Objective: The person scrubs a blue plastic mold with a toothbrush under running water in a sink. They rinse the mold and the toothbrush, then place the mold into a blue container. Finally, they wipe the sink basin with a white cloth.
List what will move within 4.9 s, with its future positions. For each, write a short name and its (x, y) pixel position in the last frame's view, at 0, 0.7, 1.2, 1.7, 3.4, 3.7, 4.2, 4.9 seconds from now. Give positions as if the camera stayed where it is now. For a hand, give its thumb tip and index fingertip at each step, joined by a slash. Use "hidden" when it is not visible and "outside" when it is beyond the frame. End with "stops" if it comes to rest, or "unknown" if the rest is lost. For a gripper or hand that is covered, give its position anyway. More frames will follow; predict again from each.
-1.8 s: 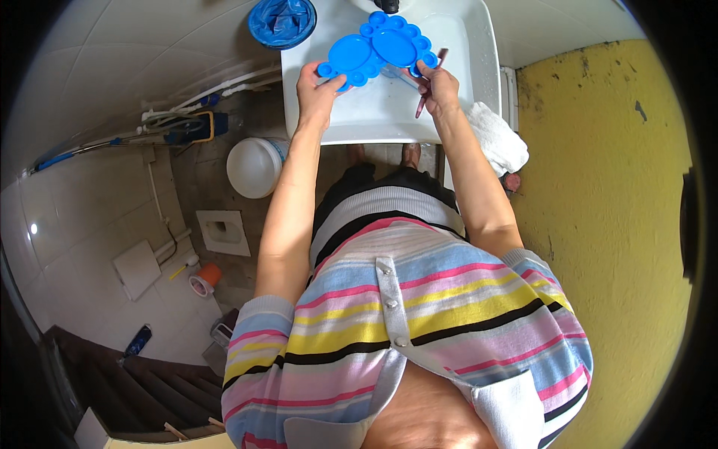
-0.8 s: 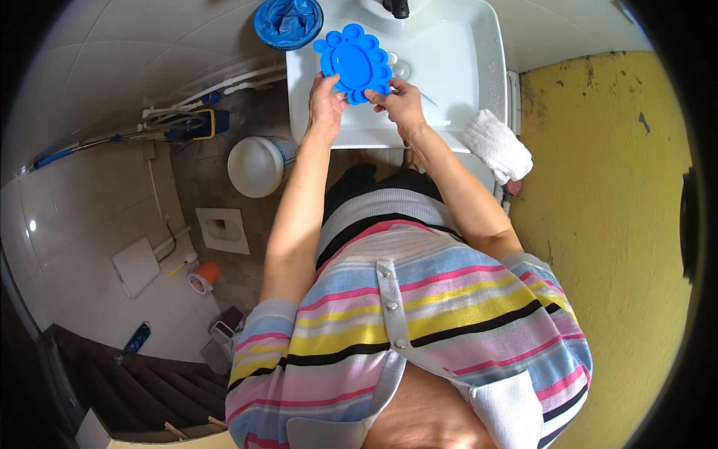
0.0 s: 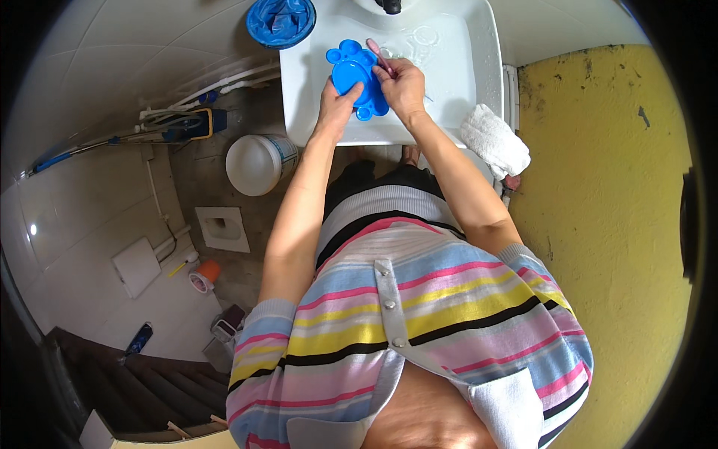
blue plastic palette mold: (356, 79) (354, 90) (355, 91) (357, 66) (339, 57) (342, 54) (340, 50) (329, 50)
pink toothbrush: (389, 71) (389, 79) (418, 77) (415, 78) (392, 74) (384, 56) (393, 66) (427, 70)
left hand: (359, 82)/(351, 72) (354, 89)/(346, 82) (347, 94)/(339, 87) (351, 73)/(362, 58) (348, 58)/(336, 49) (348, 51)/(336, 44) (349, 47)/(338, 39) (330, 48)/(322, 43)
right hand: (376, 70)/(379, 63) (371, 83)/(378, 89) (417, 80)/(419, 76) (399, 59)/(397, 67) (393, 75)/(392, 76) (383, 59)/(391, 56) (393, 64)/(401, 63) (421, 76)/(420, 69)

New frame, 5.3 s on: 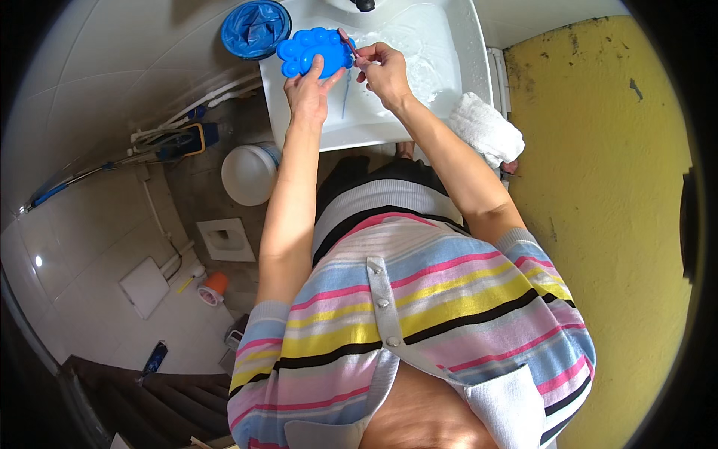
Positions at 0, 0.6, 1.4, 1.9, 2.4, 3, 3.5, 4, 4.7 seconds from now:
blue plastic palette mold: (315, 54) (314, 56) (430, 35) (478, 52) (466, 56) (384, 82) (261, 31) (260, 32) (255, 32)
pink toothbrush: (357, 55) (384, 58) (488, 30) (521, 39) (522, 42) (444, 53) (311, 19) (386, 67) (363, 66)
thin blue paintbrush: (346, 94) (346, 94) (322, 93) (326, 93) (333, 82) (340, 87) stops
left hand: (316, 54)/(311, 48) (324, 65)/(322, 58) (340, 102)/(341, 82) (335, 109)/(337, 93) (348, 95)/(349, 88) (349, 70)/(359, 70) (239, 32)/(230, 30) (239, 34)/(228, 43) (232, 40)/(225, 52)
right hand: (358, 63)/(357, 58) (374, 58)/(377, 60) (462, 48)/(465, 41) (505, 47)/(508, 44) (503, 54)/(505, 52) (422, 66)/(424, 65) (300, 32)/(306, 24) (381, 73)/(387, 78) (363, 70)/(370, 70)

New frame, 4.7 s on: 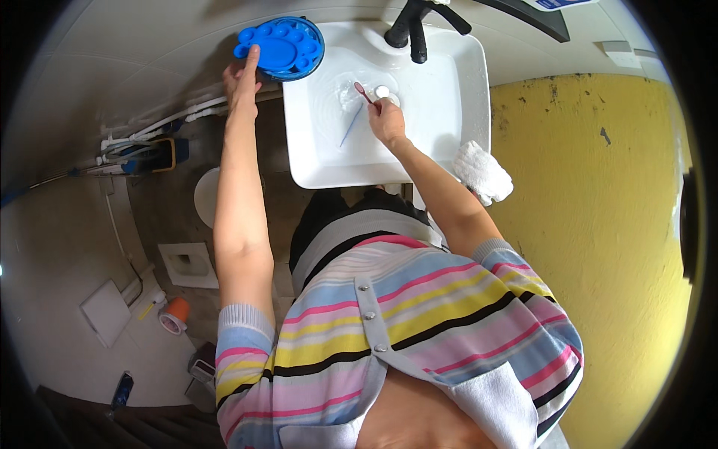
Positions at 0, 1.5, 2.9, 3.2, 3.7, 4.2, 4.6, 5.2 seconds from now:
pink toothbrush: (371, 102) (392, 120) (424, 116) (428, 113) (422, 106) (434, 109) stops
thin blue paintbrush: (352, 123) (360, 121) (383, 130) (383, 126) (383, 133) (387, 130) (375, 114) (368, 120)
left hand: (256, 51)/(237, 63) (353, 128)/(357, 131) (377, 145)/(375, 146) (375, 142)/(374, 143) (373, 146)/(374, 144) (360, 149)/(359, 146) (373, 136)/(375, 137) (367, 137)/(368, 138)
right hand: (372, 107)/(377, 107) (387, 122)/(382, 115) (397, 104)/(396, 109) (403, 104)/(392, 107) (397, 105)/(397, 108) (392, 110)/(397, 112) (376, 112)/(371, 113) (384, 101)/(385, 107)

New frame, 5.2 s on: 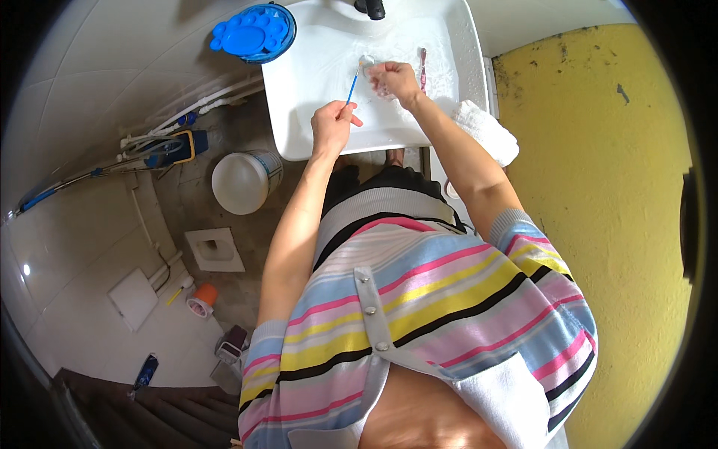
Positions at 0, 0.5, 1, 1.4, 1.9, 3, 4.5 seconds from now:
pink toothbrush: (423, 71) (423, 71) (423, 71) (421, 71) (426, 61) (373, 114) outside
thin blue paintbrush: (351, 90) (355, 91) (364, 104) (342, 102) (334, 105) (317, 112) (315, 107)
left hand: (352, 106)/(355, 108) (355, 111)/(364, 112) (362, 117)/(364, 118) (344, 114)/(345, 114) (336, 117)/(339, 117) (320, 123)/(323, 124) (315, 118)/(312, 117)
right hand: (371, 70)/(374, 77) (369, 66)/(362, 69) (363, 83)/(369, 90) (411, 81)/(421, 79) (419, 62)/(421, 67) (382, 108)/(388, 105) outside

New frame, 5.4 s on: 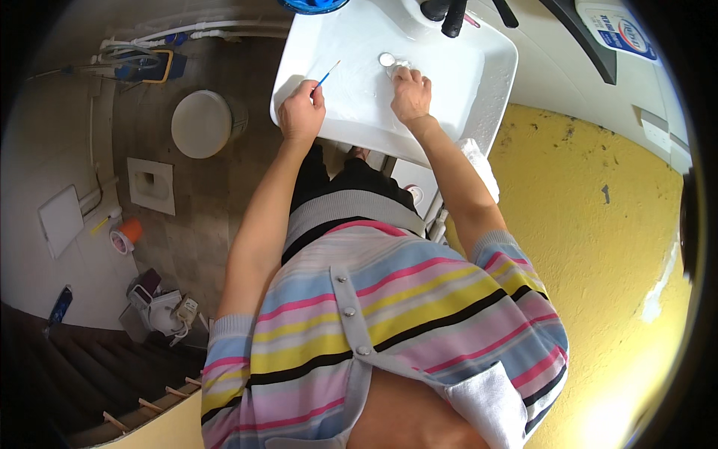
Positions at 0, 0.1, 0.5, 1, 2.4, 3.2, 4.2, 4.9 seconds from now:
small round drain stopper: (386, 59) (386, 59) (393, 63) (391, 61) (383, 43) stops
right hand: (401, 90)/(396, 79) (402, 88)/(396, 78) (398, 76)/(388, 62) (386, 91)/(380, 72) (404, 91)/(403, 81) (427, 78)/(429, 57) (417, 99)/(410, 86) (385, 126)/(401, 114)

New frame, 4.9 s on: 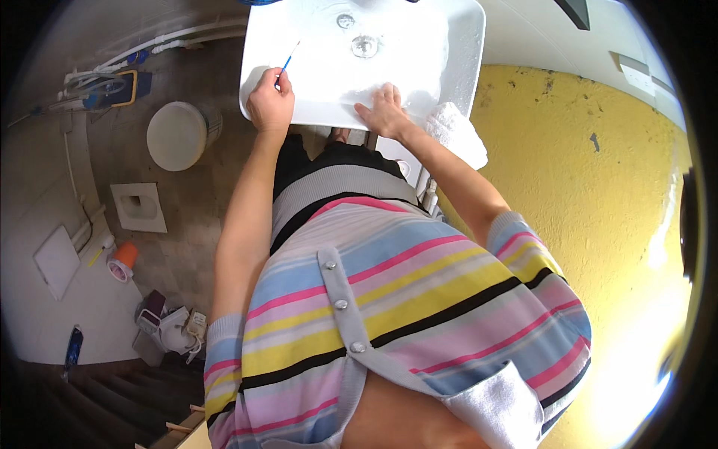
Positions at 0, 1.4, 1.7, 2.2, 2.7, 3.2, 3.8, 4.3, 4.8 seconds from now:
small round drain stopper: (346, 21) (346, 21) (346, 21) (350, 26) (355, 31) (360, 36) (364, 55) outside hidden
right hand: (360, 103)/(374, 90) (329, 43)/(329, 26) (362, 90)/(348, 77) (329, 77)/(321, 69) (333, 39)/(328, 21) (361, 74)/(350, 61) (363, 75)/(355, 65) (419, 1)/outside outside

